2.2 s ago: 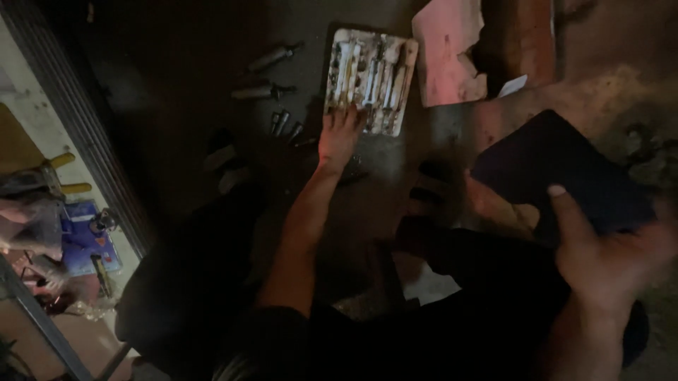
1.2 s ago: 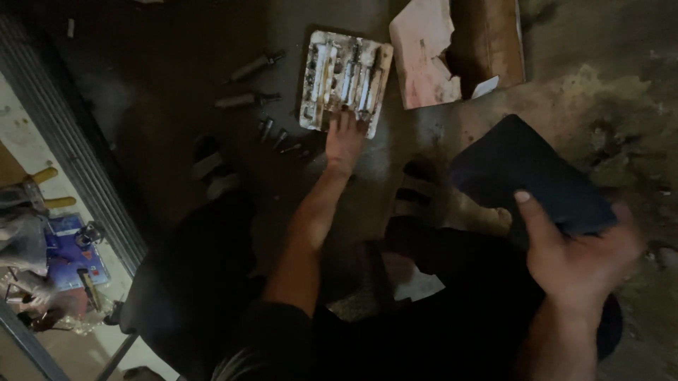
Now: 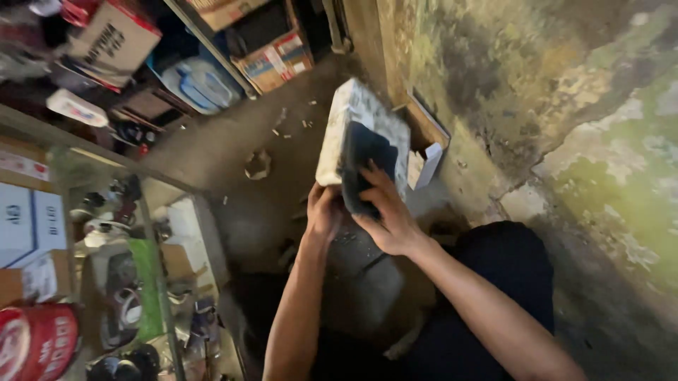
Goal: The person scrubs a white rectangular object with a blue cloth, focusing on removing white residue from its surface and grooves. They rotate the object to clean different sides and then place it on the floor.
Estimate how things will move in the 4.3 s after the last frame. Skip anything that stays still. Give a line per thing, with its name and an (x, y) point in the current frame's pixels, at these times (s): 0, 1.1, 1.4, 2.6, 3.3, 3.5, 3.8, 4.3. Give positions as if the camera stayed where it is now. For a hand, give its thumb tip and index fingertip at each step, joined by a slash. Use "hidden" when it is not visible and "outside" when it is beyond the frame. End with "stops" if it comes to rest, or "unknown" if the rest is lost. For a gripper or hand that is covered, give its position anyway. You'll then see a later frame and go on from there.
white grooved foam tool tray: (355, 125) (364, 195) (361, 218) (390, 189) (360, 206) (355, 202) (354, 203) (353, 195)
blue cloth: (368, 159) (399, 150) (395, 162) (392, 165) (386, 176) (387, 167) (380, 181) (398, 158)
left hand: (338, 186)/(341, 173) (338, 250)/(345, 229) (319, 259)/(330, 239) (366, 209)/(351, 194) (345, 228)/(323, 201) (340, 232)/(316, 204) (344, 233)/(322, 205) (329, 235)/(308, 209)
right hand: (358, 213)/(365, 196) (410, 145)/(394, 138) (398, 148)/(379, 154) (365, 198)/(374, 163) (383, 177)/(380, 157) (386, 173)/(381, 158) (373, 189)/(369, 165) (395, 165)/(392, 148)

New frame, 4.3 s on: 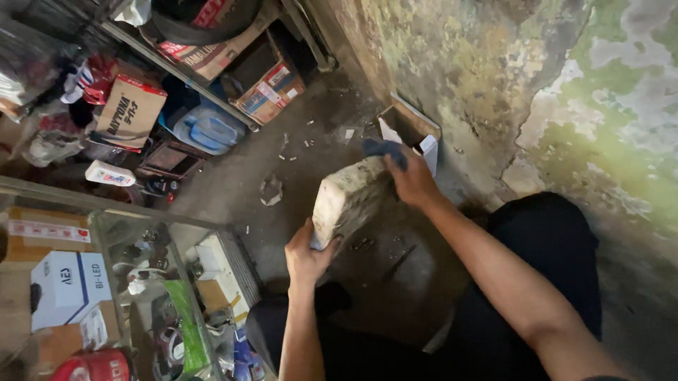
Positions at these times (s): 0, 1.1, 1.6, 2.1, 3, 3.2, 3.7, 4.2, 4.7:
white grooved foam tool tray: (352, 197) (366, 191) (371, 190) (352, 192) (339, 187) (346, 196) (351, 196) (335, 182) (318, 171)
blue cloth: (386, 151) (432, 156) (404, 159) (380, 164) (390, 155) (388, 169) (385, 170) (413, 147) (384, 162)
left hand: (337, 240)/(312, 218) (340, 237)/(285, 205) (365, 215)/(336, 185) (351, 218)/(319, 193) (325, 218)/(293, 197) (334, 222)/(303, 200) (350, 217)/(322, 192) (305, 206)/(284, 192) (279, 196)/(292, 193)
right hand: (383, 159)/(379, 143) (414, 174)/(416, 146) (397, 173)/(389, 156) (378, 174)/(370, 154) (389, 168)/(388, 148) (382, 170)/(379, 152) (380, 174)/(373, 157) (418, 138)/(407, 133) (386, 179)/(385, 161)

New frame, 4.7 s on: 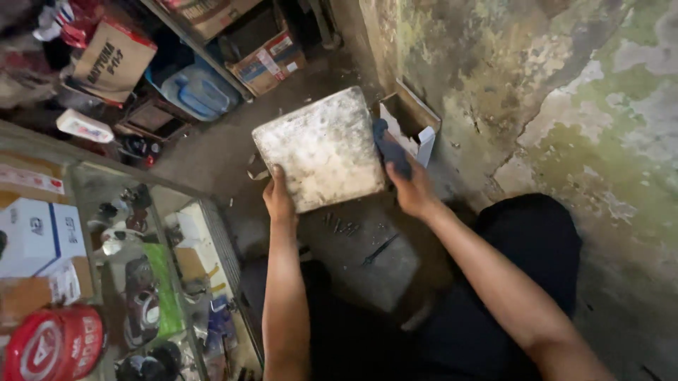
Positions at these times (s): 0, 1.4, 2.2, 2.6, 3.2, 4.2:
white grooved foam tool tray: (321, 149) (323, 177) (307, 151) (362, 143) (361, 150) (373, 188)
blue cloth: (390, 147) (427, 151) (390, 177) (413, 145) (430, 144) (405, 146)
left hand: (277, 170)/(289, 170) (284, 177)/(313, 168) (278, 178)/(294, 168) (345, 181)/(366, 173) (355, 183)/(325, 172) (352, 192)/(365, 196)
right hand: (391, 164)/(390, 147) (445, 147)/(428, 144) (396, 163)/(394, 161) (401, 158)/(423, 131) (421, 167)/(421, 149) (397, 156)/(401, 135)

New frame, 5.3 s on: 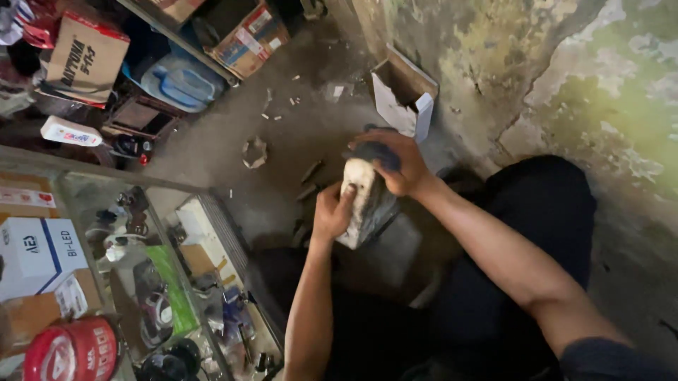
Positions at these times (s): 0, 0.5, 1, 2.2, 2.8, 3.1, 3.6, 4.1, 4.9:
white grooved foam tool tray: (366, 203) (363, 201) (366, 171) (327, 147) (275, 152) (323, 143) (342, 149) (385, 175) (385, 183)
blue cloth: (376, 153) (379, 156) (421, 124) (357, 185) (370, 181) (374, 169) (386, 172) (429, 119) (402, 120)
left hand: (352, 188)/(354, 189) (339, 189)/(347, 196) (340, 193)/(349, 182) (331, 167)/(327, 158) (258, 185)/(260, 166) (322, 189)/(317, 162) (335, 185)/(338, 163) (360, 198)/(370, 182) (376, 179)/(369, 179)
right hand: (375, 159)/(367, 142) (369, 157)/(367, 142) (421, 119)/(415, 128) (354, 202)/(351, 173) (369, 178)/(370, 177) (380, 154)/(372, 168) (387, 153)/(385, 170) (426, 113)/(416, 118) (399, 132)/(388, 132)

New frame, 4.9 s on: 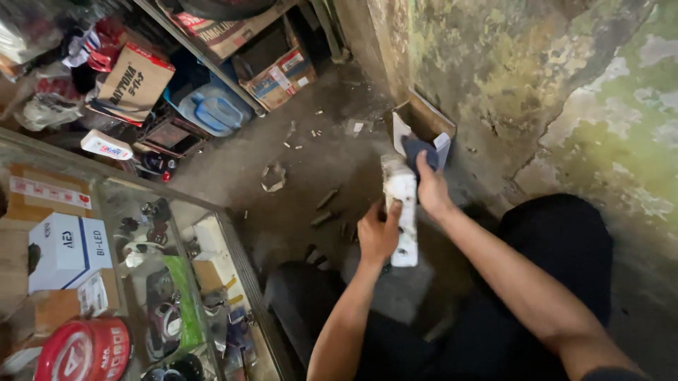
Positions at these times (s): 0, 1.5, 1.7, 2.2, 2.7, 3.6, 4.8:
white grooved foam tool tray: (400, 210) (369, 224) (354, 214) (368, 220) (384, 234) (372, 231) (317, 181)
blue cloth: (418, 153) (420, 175) (411, 193) (394, 189) (387, 207) (394, 192) (392, 186)
left hand: (394, 204)/(386, 205) (328, 234)/(339, 230) (305, 225)/(319, 219) (346, 218)/(323, 190) (377, 215)/(357, 200) (371, 220)/(343, 201) (272, 217)/(296, 206)
right hand: (416, 164)/(405, 163) (409, 162)/(404, 170) (411, 168)/(393, 173) (383, 210)/(381, 177) (388, 212)/(373, 182) (388, 195)/(386, 175) (392, 190)/(394, 168)

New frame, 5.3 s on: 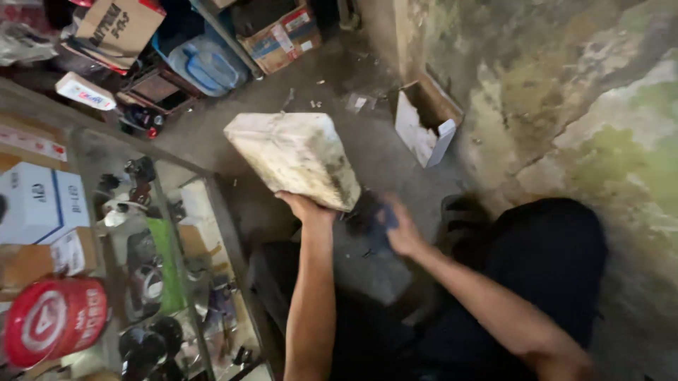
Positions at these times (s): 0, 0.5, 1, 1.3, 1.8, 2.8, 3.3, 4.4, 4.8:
white grooved foam tool tray: (293, 159) (342, 161) (338, 178) (349, 175) (356, 166) (399, 207) (391, 207) (361, 182) (318, 154)
blue cloth: (374, 218) (386, 222) (391, 200) (378, 210) (388, 213) (433, 127) (452, 107) (424, 125) (379, 184)
left hand: (275, 192)/(300, 160) (323, 181)/(343, 171) (281, 173)/(303, 149) (316, 165)/(301, 144) (318, 162)/(307, 147) (360, 186)/(353, 165) (351, 183)/(343, 158) (321, 165)/(308, 140) (279, 160)/(259, 145)
right hand: (380, 216)/(380, 196) (376, 225)/(367, 213) (390, 236)/(359, 233) (381, 239)/(353, 238) (384, 216)/(390, 190) (434, 143)/(431, 123) (450, 112)/(455, 93) (424, 137)/(422, 117) (389, 190)/(377, 175)

